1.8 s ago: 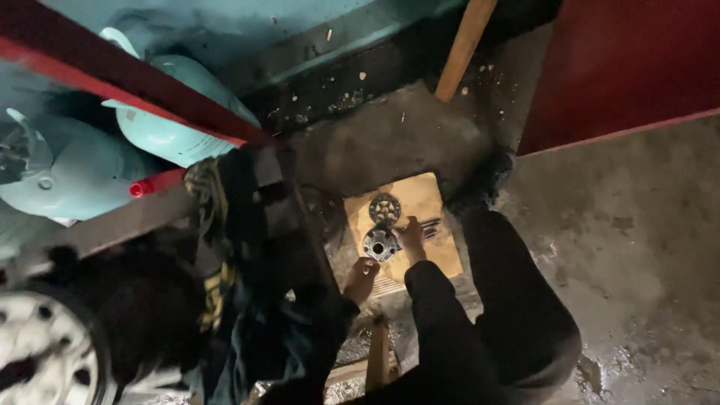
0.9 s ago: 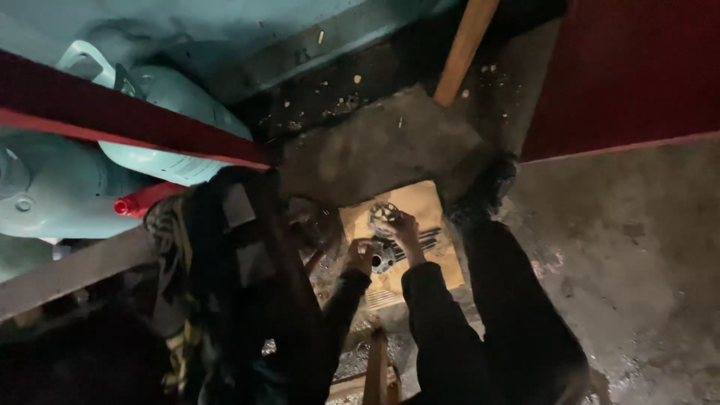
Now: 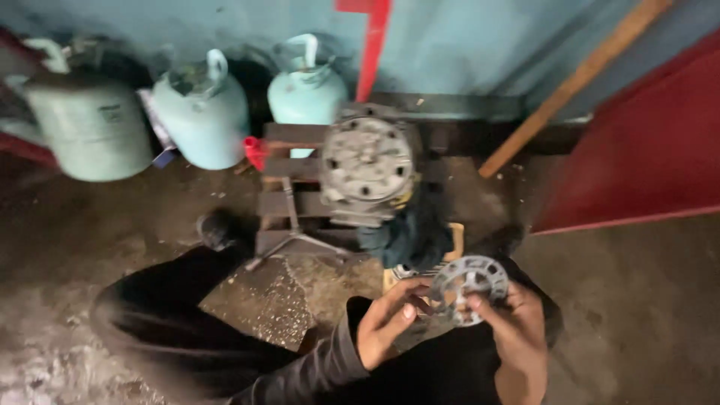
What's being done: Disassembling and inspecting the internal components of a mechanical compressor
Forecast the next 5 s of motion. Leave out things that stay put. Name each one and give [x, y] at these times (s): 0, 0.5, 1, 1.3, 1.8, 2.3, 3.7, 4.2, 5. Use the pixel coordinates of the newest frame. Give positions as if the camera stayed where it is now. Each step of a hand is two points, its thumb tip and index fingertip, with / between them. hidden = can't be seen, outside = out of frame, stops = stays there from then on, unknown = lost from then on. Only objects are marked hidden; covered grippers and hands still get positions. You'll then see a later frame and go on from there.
round black perforated gasket plate: [469, 290] [380, 319] [319, 308] [314, 305] [319, 299] [321, 317] [322, 327] [324, 335] [336, 307]
dark teal cloth rag: [407, 236] [407, 236] [407, 236] [405, 262] [385, 300] [348, 302] [282, 340] stops
left hand: [413, 309]/[428, 284] [350, 327]/[363, 318] [285, 318]/[302, 311] [277, 316]/[293, 300] [268, 308]/[300, 276] [280, 333]/[322, 275] [339, 366]/[309, 307] [339, 378]/[314, 315] [350, 373]/[286, 295]
right hand: [474, 302]/[473, 289] [389, 337]/[382, 323] [383, 275]/[407, 258] [427, 274]/[443, 264] [418, 334]/[426, 298] [355, 328]/[365, 293] [371, 340]/[367, 313] [396, 314]/[391, 305] [377, 316]/[374, 319]

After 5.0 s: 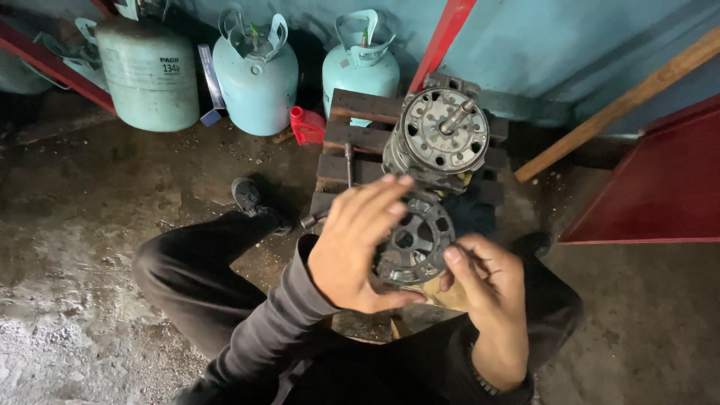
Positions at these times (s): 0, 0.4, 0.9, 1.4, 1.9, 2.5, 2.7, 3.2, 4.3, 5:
round black perforated gasket plate: [409, 240] [424, 231] [390, 235] [371, 228] [392, 258] [394, 242] [390, 240] [380, 235] [373, 229] [385, 257]
dark teal cloth rag: [470, 216] [470, 216] [470, 216] [452, 226] [421, 207] [438, 233] [425, 213] [432, 233] [406, 227] [423, 244]
left hand: [423, 298]/[407, 201] [380, 240]/[388, 196] [322, 207]/[419, 188] [313, 205]/[391, 180] [371, 234]/[406, 227] [344, 221]/[424, 200] [356, 227]/[406, 212] [344, 207]/[410, 193] [349, 212]/[400, 195] [356, 230]/[385, 229]
right hand: [450, 257]/[445, 259] [471, 249]/[464, 259] [433, 250]/[428, 252] [478, 238]/[492, 233] [392, 253]/[414, 213] [470, 278]/[449, 259] [384, 263]/[383, 241] [446, 286]/[437, 269] [401, 262]/[388, 247] [401, 248]/[401, 236]

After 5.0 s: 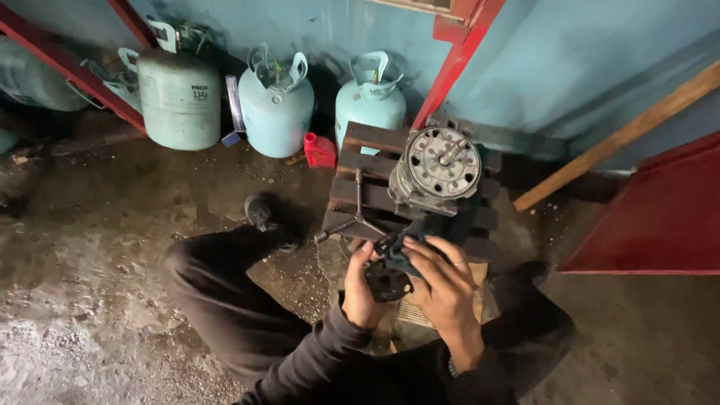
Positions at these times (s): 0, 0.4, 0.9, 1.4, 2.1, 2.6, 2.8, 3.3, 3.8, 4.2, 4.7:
round black perforated gasket plate: [388, 272] [394, 274] [402, 265] [390, 268] [374, 262] [347, 271] [354, 257] [356, 260] [368, 254] [376, 264] [378, 278]
dark teal cloth rag: [416, 245] [420, 253] [424, 251] [426, 258] [416, 254] [426, 252] [427, 251] [427, 249] [430, 247] [434, 252] [434, 258]
left hand: [363, 246]/[388, 247] [375, 248]/[399, 245] [384, 250]/[417, 231] [369, 248]/[398, 226] [352, 239]/[380, 223] [322, 249]/[359, 232] [325, 231]/[367, 216] [326, 229]/[364, 217] [338, 225]/[370, 213] [341, 244]/[370, 225] [342, 256]/[375, 240]
right hand: [402, 262]/[403, 251] [413, 254]/[418, 242] [416, 254]/[427, 243] [412, 257]/[422, 251] [403, 248]/[412, 243] [418, 249]/[429, 244] [420, 248]/[429, 242] [420, 246]/[427, 240] [425, 247]/[431, 241] [435, 251]/[436, 247] [439, 253]/[439, 248]

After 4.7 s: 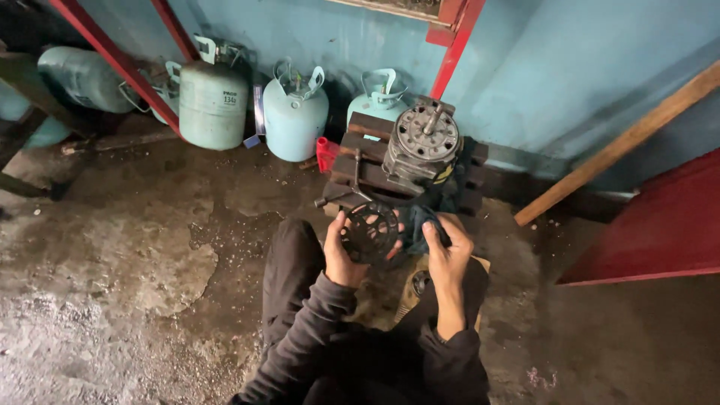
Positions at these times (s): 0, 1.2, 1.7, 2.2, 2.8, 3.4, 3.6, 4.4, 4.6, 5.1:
round black perforated gasket plate: [369, 233] [391, 238] [387, 236] [381, 237] [379, 227] [399, 215] [403, 213] [388, 216] [402, 221] [406, 217]
dark teal cloth rag: [421, 227] [431, 215] [428, 214] [418, 214] [422, 217] [404, 233] [405, 228] [422, 229] [446, 209] [440, 212]
left hand: [340, 209]/[370, 202] [375, 212]/[398, 205] [370, 217]/[379, 207] [367, 225]/[366, 215] [358, 213]/[392, 197] [381, 195]/[407, 195] [382, 197]/[410, 197] [361, 192]/[392, 184] [372, 198]/[393, 199] [398, 221]/[380, 185]
right hand: [425, 224]/[426, 220] [417, 220]/[424, 218] [407, 218]/[412, 215] [391, 226]/[398, 219] [386, 237]/[393, 231] [377, 236]/[378, 228] [389, 221]/[392, 216] [405, 230]/[412, 225] [435, 221]/[431, 215] [417, 233]/[416, 246]

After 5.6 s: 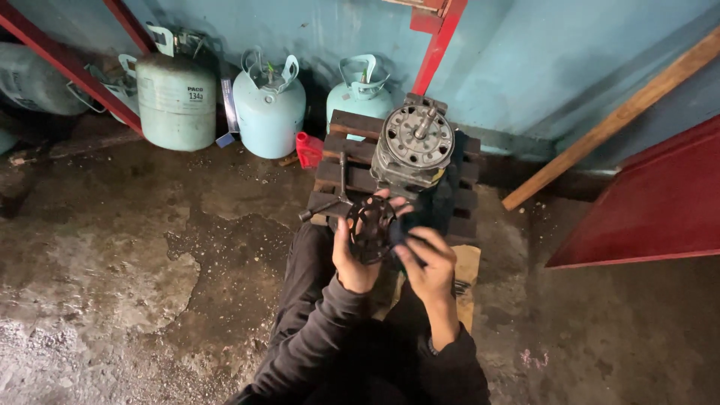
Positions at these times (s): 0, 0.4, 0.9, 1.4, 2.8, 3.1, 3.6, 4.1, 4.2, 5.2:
round black perforated gasket plate: [372, 230] [377, 233] [359, 229] [367, 232] [430, 122] [430, 118] [430, 117] [429, 117] [429, 117] [419, 134]
dark teal cloth rag: [421, 223] [415, 216] [438, 223] [430, 220] stops
left hand: [334, 221]/[383, 189] [346, 223]/[379, 202] [318, 213]/[372, 184] [325, 208]/[373, 191] [393, 115]/[399, 105] [397, 100]/[399, 106] [398, 105]/[395, 118] [397, 105]/[397, 114] [397, 108]/[396, 117] [390, 126]/[382, 126]
right hand: [399, 248]/[401, 241] [387, 233]/[390, 220] [456, 212]/[466, 207] [439, 215]/[451, 194] [467, 122]/[467, 113] [467, 112]/[467, 107] [465, 112]/[463, 109] [462, 118]/[463, 110] [464, 116]/[464, 107] [454, 139]/[453, 127]

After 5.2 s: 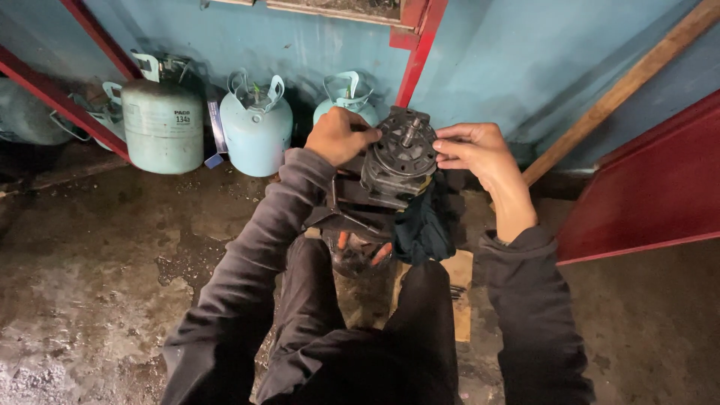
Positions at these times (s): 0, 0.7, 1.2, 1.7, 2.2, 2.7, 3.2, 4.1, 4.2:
left hand: [378, 137]/[370, 137] [377, 136]/[375, 134] [375, 137]/[369, 136] [374, 137]/[368, 138] [373, 135]/[367, 138] [376, 136]/[369, 140] [376, 135]/[377, 124] [375, 129]/[386, 115] [375, 131]/[387, 116]

